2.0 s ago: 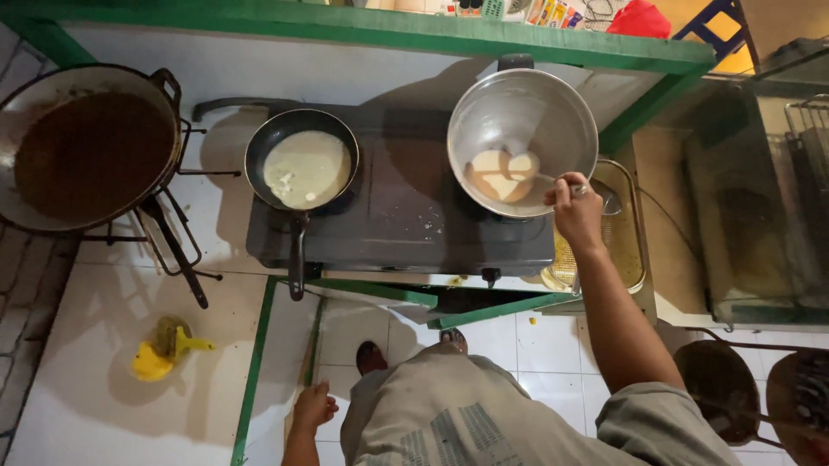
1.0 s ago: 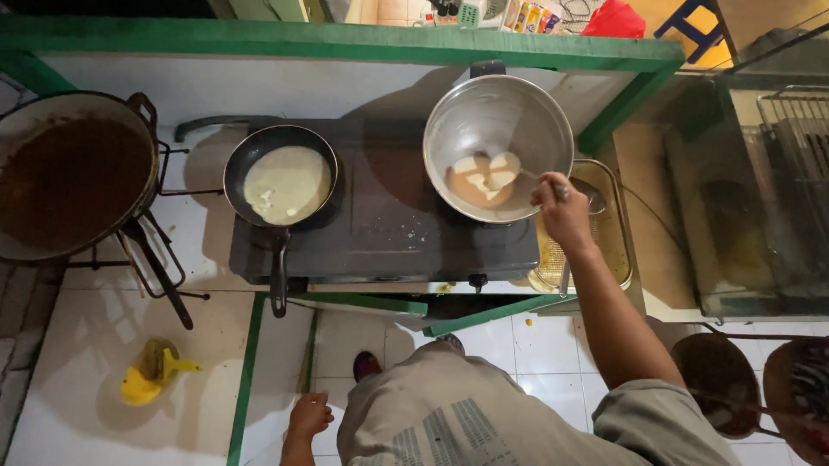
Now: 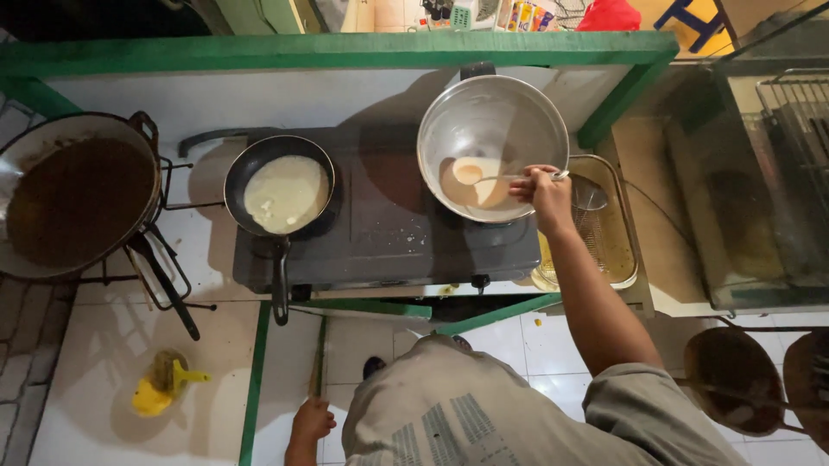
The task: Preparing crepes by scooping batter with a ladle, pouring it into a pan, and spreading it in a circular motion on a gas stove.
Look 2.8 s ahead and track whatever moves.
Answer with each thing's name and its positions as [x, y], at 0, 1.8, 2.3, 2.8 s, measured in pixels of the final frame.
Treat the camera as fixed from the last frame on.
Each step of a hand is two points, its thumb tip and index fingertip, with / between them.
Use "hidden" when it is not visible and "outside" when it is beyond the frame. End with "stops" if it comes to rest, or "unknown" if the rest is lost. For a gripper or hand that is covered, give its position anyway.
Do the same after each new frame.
metal ladle with white handle: [504, 177] [477, 208] stops

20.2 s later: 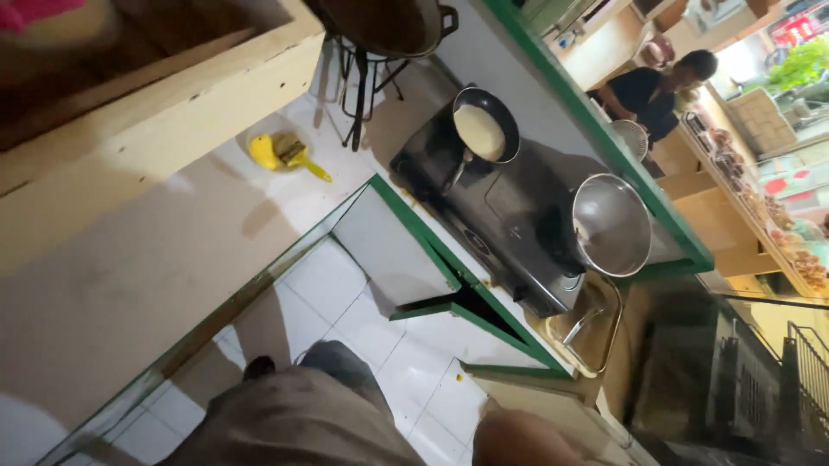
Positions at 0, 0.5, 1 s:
right hand: [472, 319]/[470, 303] [508, 309]/[496, 319] [478, 347]/[487, 353]

